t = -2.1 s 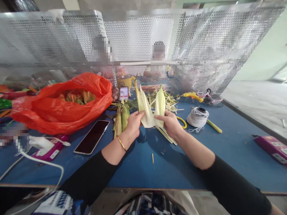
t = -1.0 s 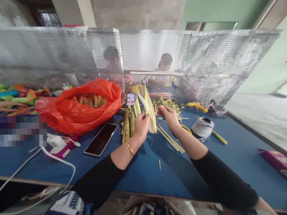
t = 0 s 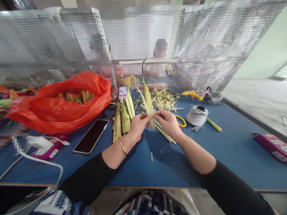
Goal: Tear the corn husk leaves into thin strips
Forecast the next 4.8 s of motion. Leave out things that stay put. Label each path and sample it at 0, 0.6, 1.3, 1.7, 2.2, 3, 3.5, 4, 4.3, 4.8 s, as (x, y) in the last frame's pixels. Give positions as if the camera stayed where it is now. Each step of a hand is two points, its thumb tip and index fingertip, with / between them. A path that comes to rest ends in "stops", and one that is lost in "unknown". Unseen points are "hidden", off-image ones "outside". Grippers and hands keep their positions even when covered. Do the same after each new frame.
wide corn husk leaf: (149, 105) (150, 107) (153, 108) (156, 108) (165, 100) (159, 109) (153, 112) (152, 108) (151, 105) (149, 101)
narrow pale corn husk strip: (142, 98) (146, 105) (147, 107) (144, 105) (128, 108) (139, 116) stops
red and yellow handled scissors: (180, 121) (180, 121) (180, 121) (180, 121) (180, 121) (180, 121) (180, 121) (180, 121) (172, 118) (180, 115)
left hand: (154, 115)/(153, 115) (157, 117)/(155, 118) (157, 118)/(151, 121) (152, 114)/(148, 116) (124, 112)/(123, 115) (156, 108)/(151, 113) (149, 108)/(147, 112) (147, 107)/(145, 111) (145, 105)/(143, 110) (143, 101)/(142, 107)
right hand: (155, 116)/(154, 118) (156, 114)/(156, 117) (156, 115)/(157, 117) (161, 111)/(163, 113) (168, 105)/(170, 108) (165, 107)/(168, 112) (163, 113)/(167, 117) (167, 109)/(168, 111) (172, 123)/(171, 118) (172, 118)/(170, 112)

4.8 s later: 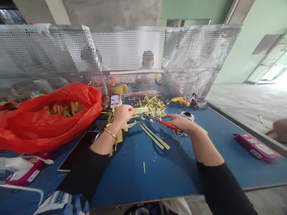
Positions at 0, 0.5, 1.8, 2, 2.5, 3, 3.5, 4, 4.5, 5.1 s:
wide corn husk leaf: (139, 110) (137, 106) (139, 108) (140, 107) (139, 108) (139, 108) (145, 108) (145, 117) (144, 132) (148, 124)
red and yellow handled scissors: (165, 124) (161, 118) (156, 121) (154, 123) (154, 124) (158, 120) (161, 127) (170, 133) stops
left hand: (134, 110)/(133, 116) (132, 107)/(132, 112) (136, 110)/(137, 113) (137, 107)/(139, 109) (136, 107)/(137, 112) (136, 107)/(137, 111) (143, 106)/(144, 109) (142, 113)/(143, 116) (143, 117)/(144, 119) (148, 119)/(145, 122)
right hand: (162, 125)/(160, 119) (153, 114)/(155, 115) (148, 121)/(151, 119) (146, 123)/(149, 119) (146, 123)/(148, 122) (150, 116)/(152, 121) (155, 122)/(156, 121) (153, 117)/(157, 118) (144, 123)/(147, 122) (147, 121)/(150, 123)

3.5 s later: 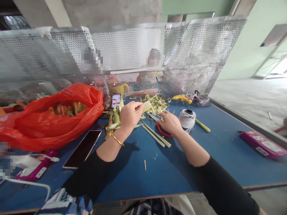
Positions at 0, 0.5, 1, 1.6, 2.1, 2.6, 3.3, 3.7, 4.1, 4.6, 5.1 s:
wide corn husk leaf: (145, 107) (146, 116) (144, 131) (147, 123) (130, 108) (144, 118) (124, 120) (120, 118) (145, 109) (140, 126) (136, 130)
red and yellow handled scissors: (161, 125) (168, 131) (168, 131) (168, 131) (168, 131) (168, 131) (159, 119) (158, 118) (161, 117) (162, 122) (167, 127)
left hand: (143, 105)/(144, 107) (142, 112)/(143, 115) (143, 116)/(144, 117) (148, 117)/(145, 120) (145, 117)/(144, 121) (145, 118)/(145, 119) (137, 107)/(138, 110) (139, 108)/(139, 112) (144, 110)/(145, 114) (146, 107)/(148, 109) (135, 112)/(136, 115)
right hand: (156, 120)/(157, 120) (153, 116)/(157, 117) (143, 122)/(147, 121) (146, 120)/(150, 122) (143, 123)/(147, 126) (153, 117)/(151, 121) (159, 124)/(156, 118) (149, 120)/(153, 118) (151, 117)/(154, 120) (160, 119)/(161, 120) (143, 123)/(147, 128)

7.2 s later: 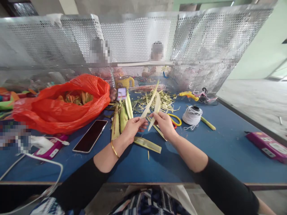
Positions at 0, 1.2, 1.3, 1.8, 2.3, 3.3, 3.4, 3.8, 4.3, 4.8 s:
narrow pale corn husk strip: (149, 104) (138, 111) (137, 112) (136, 112) (148, 110) (145, 114) (145, 114) (152, 112) (156, 112) (147, 114)
short pointed corn husk piece: (156, 109) (159, 102) (154, 102) (152, 104) (164, 95) hidden hidden hidden hidden hidden
left hand: (149, 118)/(146, 123) (152, 121)/(149, 123) (150, 118)/(147, 120) (143, 113)/(143, 121) (148, 112)/(147, 118) (140, 108)/(141, 112) (140, 108)/(142, 112) (150, 109)/(149, 114) (159, 112)/(156, 118) (153, 105)/(155, 107)
right hand: (151, 113)/(151, 117) (154, 109)/(153, 115) (152, 112)/(152, 117) (151, 115)/(154, 121) (163, 106)/(164, 113) (154, 112)/(154, 113) (154, 110)/(154, 112) (156, 110)/(158, 113) (158, 109)/(159, 108) (162, 105)/(163, 107)

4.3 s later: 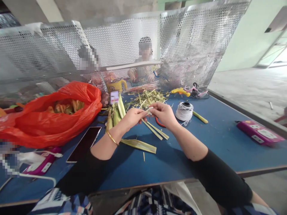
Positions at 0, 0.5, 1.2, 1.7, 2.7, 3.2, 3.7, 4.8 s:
narrow pale corn husk strip: (147, 112) (138, 115) (135, 112) (135, 117) (134, 102) (129, 101) (134, 107) (139, 118)
red and yellow handled scissors: (160, 122) (160, 122) (160, 122) (160, 122) (159, 117) (153, 107) (151, 114) (157, 121)
left hand: (150, 112)/(148, 119) (144, 105)/(146, 108) (134, 99)/(136, 99) (134, 99)/(137, 100) (137, 103)/(138, 105) (133, 99)/(133, 102) (139, 103)/(139, 106) (136, 101)/(138, 101)
right hand: (149, 109)/(150, 108) (153, 105)/(154, 106) (136, 123)/(140, 126) (136, 125)/(139, 130) (164, 121)/(162, 116) (150, 112)/(152, 107) (144, 116)/(147, 116) (149, 110)/(149, 115)

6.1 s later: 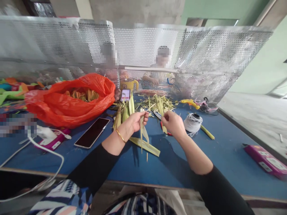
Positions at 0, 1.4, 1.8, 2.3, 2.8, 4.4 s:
narrow pale corn husk strip: (143, 127) (147, 138) (150, 136) (149, 139) (148, 141) (149, 112)
bunch of thin husk strips: (162, 114) (147, 138) (149, 138) (147, 142) (147, 143) (149, 112)
left hand: (147, 113)/(148, 113) (158, 117)/(159, 122) (161, 119)/(162, 124) (159, 119)/(160, 123) (163, 120)/(161, 126) (140, 100)/(139, 95)
right hand: (163, 119)/(162, 121) (158, 115)/(157, 116) (159, 115)/(159, 118) (159, 116)/(154, 114) (158, 115)/(156, 114) (163, 116)/(161, 119)

